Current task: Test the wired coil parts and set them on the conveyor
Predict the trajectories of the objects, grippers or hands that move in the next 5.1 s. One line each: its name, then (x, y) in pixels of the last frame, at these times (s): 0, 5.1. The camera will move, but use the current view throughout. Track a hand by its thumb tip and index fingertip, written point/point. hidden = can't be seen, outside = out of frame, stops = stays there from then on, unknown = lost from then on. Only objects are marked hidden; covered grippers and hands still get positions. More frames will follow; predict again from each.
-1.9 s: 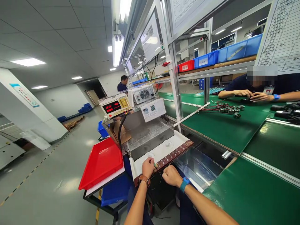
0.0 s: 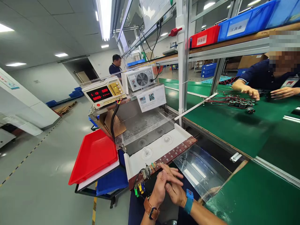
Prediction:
right hand: (166, 185)/(161, 165) outside

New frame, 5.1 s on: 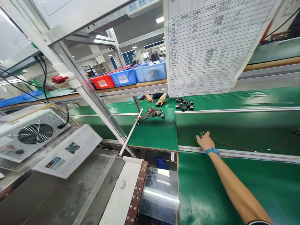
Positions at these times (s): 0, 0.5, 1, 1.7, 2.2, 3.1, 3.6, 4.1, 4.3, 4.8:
round coil part with red and black wires: (203, 134) (188, 174) outside outside outside outside outside outside outside outside

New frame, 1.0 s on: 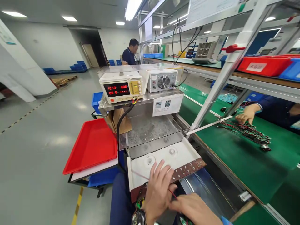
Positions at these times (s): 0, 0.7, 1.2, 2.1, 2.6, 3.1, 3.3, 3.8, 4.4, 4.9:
round coil part with red and black wires: (184, 220) (150, 160) stops
left hand: (172, 183)/(173, 171) (135, 198)/(137, 206) (154, 174)/(157, 182) (153, 171)/(152, 170) (159, 173)/(158, 172) stops
right hand: outside/(169, 208) (149, 164)/(147, 159) stops

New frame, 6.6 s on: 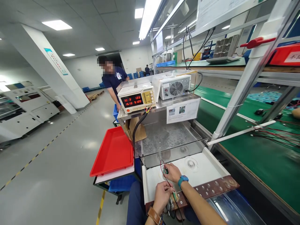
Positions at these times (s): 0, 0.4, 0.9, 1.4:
left hand: (174, 189)/(173, 188) (174, 188)/(173, 187) (176, 183)/(173, 183) (177, 184)/(174, 184)

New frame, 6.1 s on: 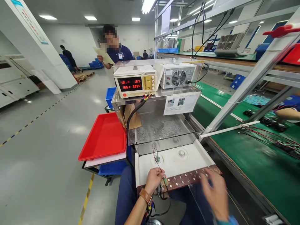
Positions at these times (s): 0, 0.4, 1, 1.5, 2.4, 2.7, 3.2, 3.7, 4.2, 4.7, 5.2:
round coil part with red and black wires: (157, 159) (158, 158) (226, 155) outside hidden hidden hidden hidden hidden hidden hidden
round coil part with red and black wires: hidden hidden outside outside outside (167, 157) (157, 158) stops
left hand: (166, 171)/(164, 173) (165, 170)/(164, 171) (192, 158)/(184, 148) (181, 171)/(178, 169) outside/(237, 200) (155, 184)/(154, 191) (153, 186)/(155, 194) (164, 170)/(166, 172) stops
right hand: (181, 163)/(182, 157) (156, 162)/(157, 157) (221, 151)/(224, 153) outside outside (165, 161)/(168, 159) (153, 160)/(158, 155) (156, 161)/(158, 155) stops

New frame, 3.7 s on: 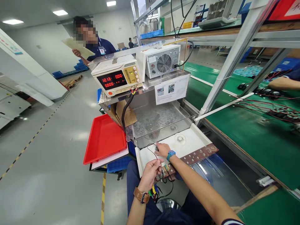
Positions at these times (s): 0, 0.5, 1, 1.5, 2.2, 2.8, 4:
round coil part with red and black wires: (157, 148) (157, 148) (157, 147) (157, 148) (157, 148) (157, 148) (293, 145)
right hand: (156, 151)/(157, 146) (156, 151)/(158, 146) (156, 151)/(158, 146) (156, 151)/(157, 146) (156, 151)/(157, 146) (156, 151)/(156, 147) (297, 146)/outside

